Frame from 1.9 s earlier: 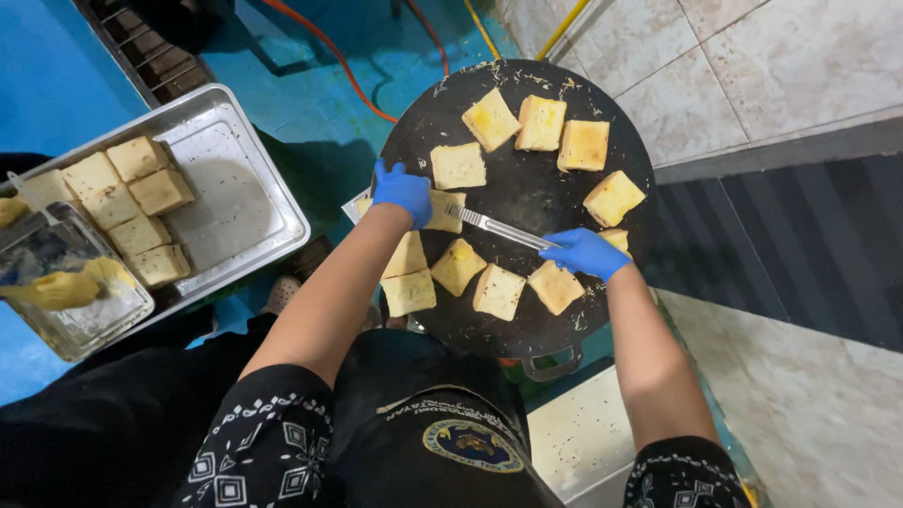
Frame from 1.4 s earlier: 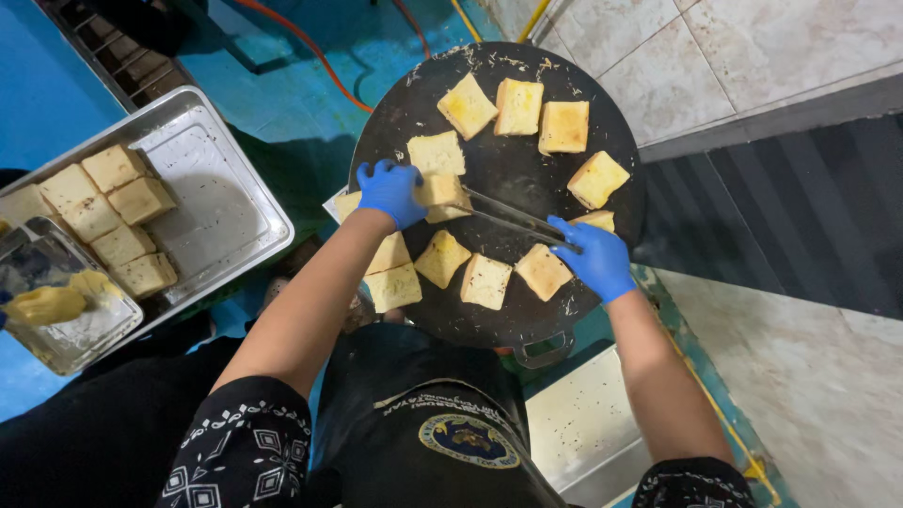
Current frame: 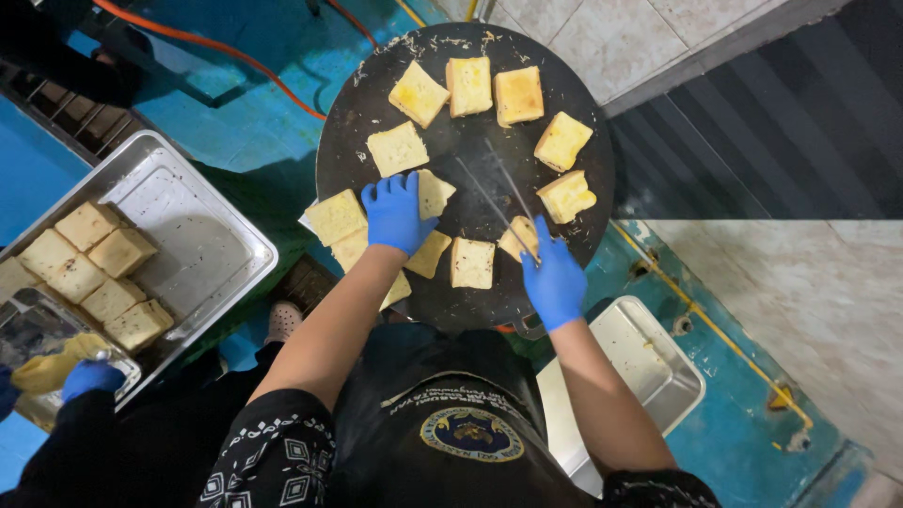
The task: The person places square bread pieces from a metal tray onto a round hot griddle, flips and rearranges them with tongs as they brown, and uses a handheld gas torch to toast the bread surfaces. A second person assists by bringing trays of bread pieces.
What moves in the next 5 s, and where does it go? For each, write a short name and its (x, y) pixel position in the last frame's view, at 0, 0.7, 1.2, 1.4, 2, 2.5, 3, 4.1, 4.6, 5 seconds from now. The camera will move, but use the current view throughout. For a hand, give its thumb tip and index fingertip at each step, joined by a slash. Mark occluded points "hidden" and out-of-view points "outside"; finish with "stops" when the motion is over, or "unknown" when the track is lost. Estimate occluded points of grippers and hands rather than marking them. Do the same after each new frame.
metal tongs: (505, 202) (468, 331) (467, 314) (466, 302) (471, 315) (476, 312) (461, 309) (533, 376) stops
square bread piece with dark specks: (430, 193) (430, 197) (423, 174) stops
square bread piece with yellow butter: (429, 254) (429, 254) (429, 254) (429, 254) (429, 254) (447, 249) (441, 254) hidden (446, 211) (446, 211)
left hand: (436, 220)/(415, 175) (428, 208)/(431, 170) (413, 241)/(411, 235) (419, 248)/(415, 241) (413, 240)/(409, 235) (411, 236)/(416, 232) (411, 249)/(421, 228) (428, 412)/(422, 398) outside outside
right hand: (521, 255)/(539, 217) (477, 389)/(500, 360) (469, 365)/(491, 345) (468, 357)/(486, 339) (486, 361)/(478, 374) (500, 380)/(511, 346) (490, 382)/(498, 341) outside outside outside

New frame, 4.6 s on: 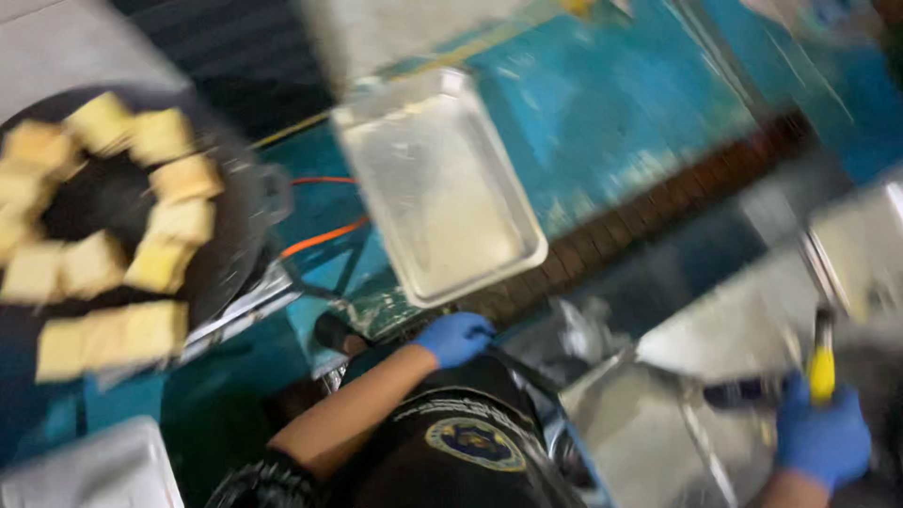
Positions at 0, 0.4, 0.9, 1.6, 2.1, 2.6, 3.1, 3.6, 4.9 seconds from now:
gas torch with yellow head and blue canister: (783, 388) (529, 281) (443, 259) (408, 240) (290, 198) (226, 222) (224, 206) (228, 207) (267, 240)
left hand: (487, 339)/(489, 333) (518, 330)/(506, 255) (433, 301)/(392, 240) (399, 264)/(360, 204) (274, 197)/(234, 167) (240, 233)/(273, 234) (226, 360)/(221, 351) (230, 392)/(240, 402) (226, 380)/(235, 389)
right hand: (790, 381)/(823, 412) (559, 274)/(563, 263) (493, 238)/(495, 266) (446, 233)/(459, 230) (313, 252)/(319, 212) (235, 258)/(232, 219) (234, 241)/(233, 208) (234, 243)/(233, 202) (262, 277)/(279, 227)

